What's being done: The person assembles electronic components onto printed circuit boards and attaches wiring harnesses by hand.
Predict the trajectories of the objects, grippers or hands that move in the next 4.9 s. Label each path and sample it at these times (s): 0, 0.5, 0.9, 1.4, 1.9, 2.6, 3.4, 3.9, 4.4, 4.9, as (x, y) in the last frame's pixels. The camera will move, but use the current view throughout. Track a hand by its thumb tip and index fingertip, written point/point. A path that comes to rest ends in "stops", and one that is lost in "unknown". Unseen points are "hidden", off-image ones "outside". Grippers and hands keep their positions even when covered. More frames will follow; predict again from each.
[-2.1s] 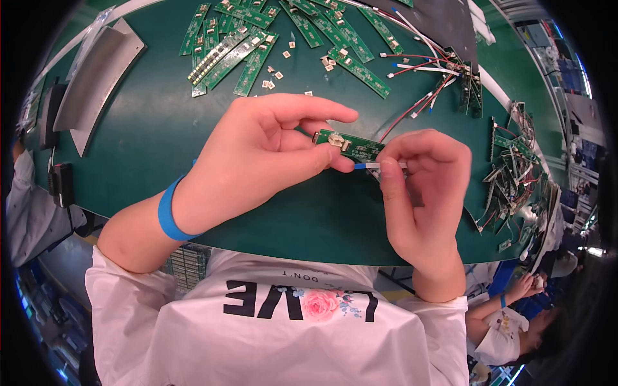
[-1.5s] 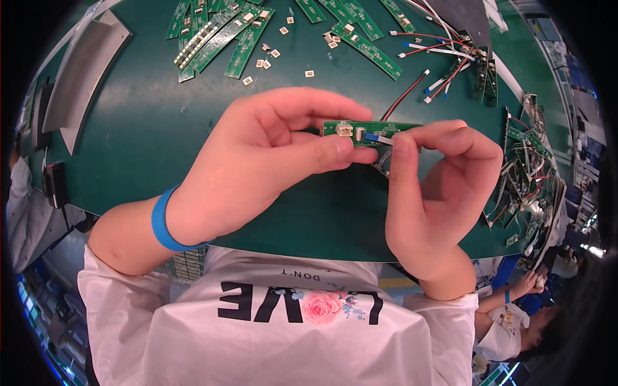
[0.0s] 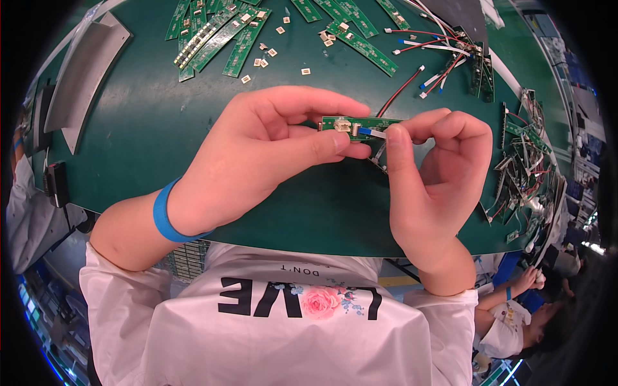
green circuit board with white socket: (367, 128) (367, 128) (367, 129) (363, 124) (358, 123) (347, 110) (316, 160) (337, 234) (336, 90) (343, 130)
circuit board with ribbon cable and red-black wires: (380, 160) (379, 160) (378, 159) (370, 158) (364, 154) (385, 176) (349, 175) (360, 188) (378, 211) (370, 199)
right hand: (386, 135)/(430, 121) (385, 134)/(430, 121) (385, 134)/(428, 119) (376, 130)/(424, 114) (369, 130)/(416, 115) (383, 96)/(401, 117) (395, 90)/(397, 111) (331, 96)/(310, 91) (387, 179)/(393, 148) (366, 157)/(382, 143)

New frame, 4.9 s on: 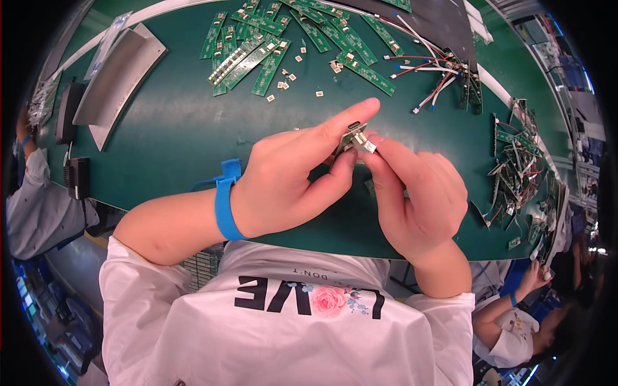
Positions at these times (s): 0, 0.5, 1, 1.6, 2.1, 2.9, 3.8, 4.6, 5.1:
green circuit board with white socket: (350, 137) (349, 138) (359, 140) (362, 142) (544, 171) hidden hidden hidden hidden
circuit board with ribbon cable and red-black wires: (372, 188) (371, 196) (380, 191) (389, 186) (535, 184) hidden hidden hidden hidden
green circuit board with white socket: (270, 67) (270, 67) (270, 67) (270, 67) (270, 67) (293, 83) (379, 106) (361, 180) (384, 179)
circuit board with ribbon cable and red-black wires: hidden hidden hidden hidden hidden hidden hidden (483, 93) (486, 111)
left hand: (334, 153)/(359, 117) (331, 151)/(364, 106) (325, 151)/(364, 109) (348, 169)/(376, 119) (245, 153)/(251, 120) (292, 89)/(300, 67) (370, 97)/(366, 99) (347, 194)/(356, 176) (358, 192)/(367, 170)
right hand: (367, 156)/(377, 142) (369, 158)/(373, 148) (369, 162)/(373, 147) (403, 149)/(401, 142) (546, 161)/(550, 163) (338, 141)/(367, 91) (368, 130)/(381, 93) (386, 171)/(381, 178) (470, 129)/(478, 141)

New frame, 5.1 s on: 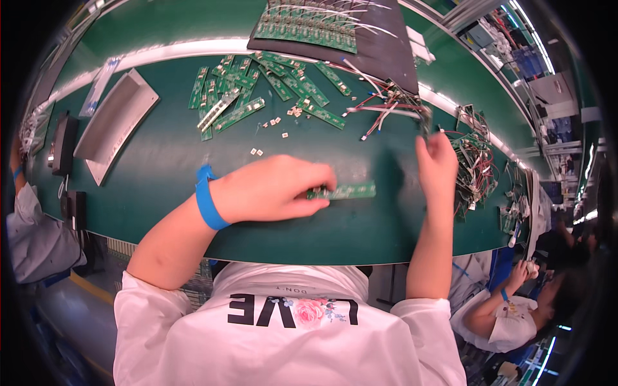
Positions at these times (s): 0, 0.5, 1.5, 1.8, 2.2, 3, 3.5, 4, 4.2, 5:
green circuit board with white socket: (341, 191) (331, 118) (324, 140) (333, 154) (334, 160) (336, 161) (338, 162) (338, 164) (338, 165) (344, 166)
circuit board with ribbon cable and red-black wires: (425, 124) (390, 182) (374, 206) (343, 162) (346, 152) (351, 154) (353, 156) (352, 159) (350, 159) hidden
left hand: (323, 205)/(328, 187) (310, 143)/(312, 119) (315, 156)/(314, 141) (324, 166)/(327, 153) (324, 174)/(335, 156) (324, 169)/(331, 155) (325, 171)/(333, 157) stops
right hand: (416, 143)/(426, 151) (378, 195)/(383, 167) (362, 178)/(367, 180) (357, 162)/(361, 163) (352, 171)/(359, 170) (352, 167)/(360, 169) (352, 169)/(357, 168) (350, 171)/(355, 169) (348, 172)/(354, 171) (340, 176)/(350, 170)

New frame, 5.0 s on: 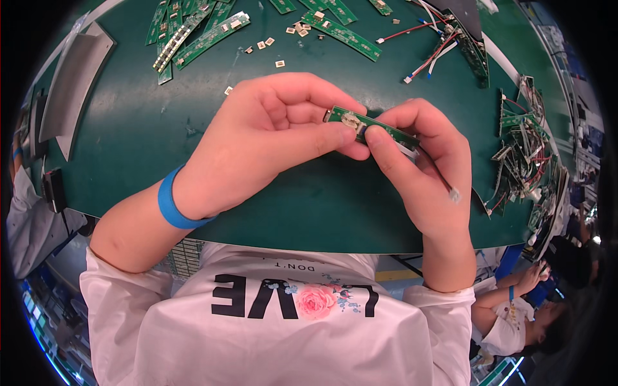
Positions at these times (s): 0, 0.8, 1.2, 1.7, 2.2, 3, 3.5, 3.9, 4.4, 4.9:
green circuit board with white socket: (373, 128) (364, 120) (311, 78) (341, 100) (358, 116) (513, 118) (505, 121) (490, 104) stops
circuit board with ribbon cable and red-black wires: hidden (345, 152) (394, 173) (369, 191) (434, 200) (501, 211) (506, 190) (481, 175) stops
green circuit board with white socket: (211, 40) (211, 40) (211, 40) (211, 40) (211, 40) hidden hidden (275, 71) (346, 102) (357, 166)
circuit strip with rows of pale components: (182, 39) (182, 39) (182, 39) (182, 39) (182, 39) (182, 39) (175, 36) (195, 39) stops
left hand: (339, 134)/(363, 110) (346, 127)/(360, 101) (319, 79)/(336, 62) (341, 122)/(357, 65) (332, 131)/(366, 87) (282, 68)/(292, 9) (257, 56)/(269, 41) (278, 68)/(299, 43) (335, 83)/(335, 38) (312, 164)/(333, 140)
right hand: (363, 141)/(381, 133) (359, 130)/(379, 129) (445, 106)/(419, 87) (366, 124)/(368, 111) (368, 135)/(370, 125) (543, 139)/(528, 125) (539, 105)/(533, 95) (504, 127)/(495, 121) (365, 132)/(360, 111) (373, 172)/(356, 203)

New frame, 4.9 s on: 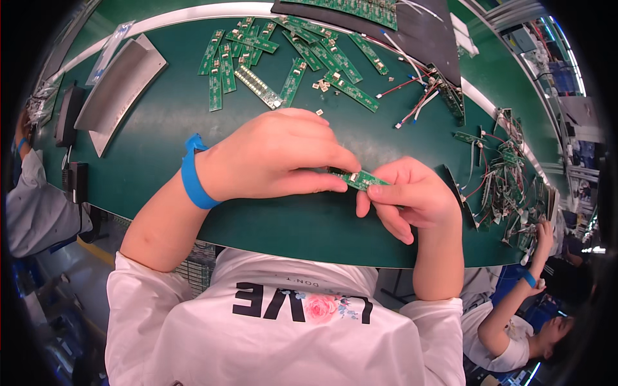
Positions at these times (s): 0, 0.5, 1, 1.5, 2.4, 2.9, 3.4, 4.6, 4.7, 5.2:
green circuit board with white socket: (362, 180) (365, 162) (348, 203) (358, 191) (349, 104) (339, 89) (323, 85) (359, 169) (357, 175) (358, 155)
circuit board with ribbon cable and red-black wires: hidden hidden hidden hidden (438, 111) (472, 127) (402, 218) (386, 195) (383, 185) (364, 137)
circuit board with ribbon cable and red-black wires: hidden hidden (452, 95) (444, 89) (434, 110) (428, 120) stops
left hand: (330, 183)/(346, 165) (321, 134)/(339, 123) (316, 211)/(332, 206) (325, 201)/(337, 185) (325, 126)/(329, 102) (321, 110)/(319, 88) (311, 99)/(313, 75) (344, 173)/(353, 156) (347, 181)/(356, 165) (345, 182)/(359, 154)
right hand: (372, 186)/(361, 210) (364, 168)/(357, 186) (357, 206)/(355, 225) (442, 90)/(438, 68) (439, 127)/(447, 127) (464, 154)/(467, 158) (382, 248)/(401, 224) (399, 177)/(398, 173) (393, 173)/(393, 169) (385, 182)/(389, 175)

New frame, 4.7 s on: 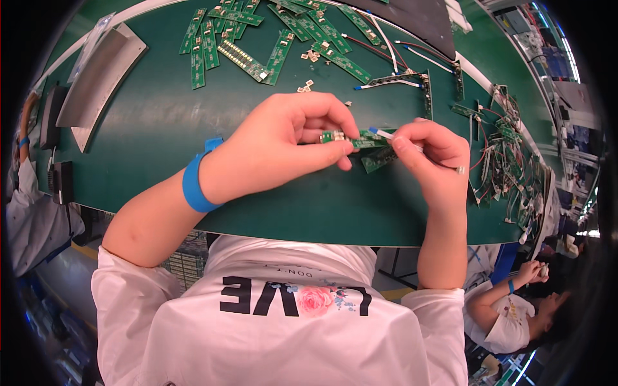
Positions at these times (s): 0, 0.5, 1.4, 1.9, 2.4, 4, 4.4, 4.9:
green circuit board with white socket: (357, 139) (361, 131) (358, 136) (358, 135) (351, 130) (352, 117) stops
circuit board with ribbon cable and red-black wires: (382, 157) (360, 106) (365, 111) (365, 112) (361, 115) hidden (417, 139) (365, 169)
left hand: (344, 151)/(353, 134) (342, 153)/(356, 122) (341, 148)/(352, 126) (344, 146)/(356, 128) (342, 132)/(347, 119) (328, 130)/(355, 95) (331, 135)/(358, 102) (332, 137)/(358, 101)
right hand: (394, 143)/(394, 139) (385, 153)/(389, 146) (377, 150)/(380, 144) (373, 150)/(377, 143) (380, 135)/(383, 130) (364, 134)/(370, 127) stops

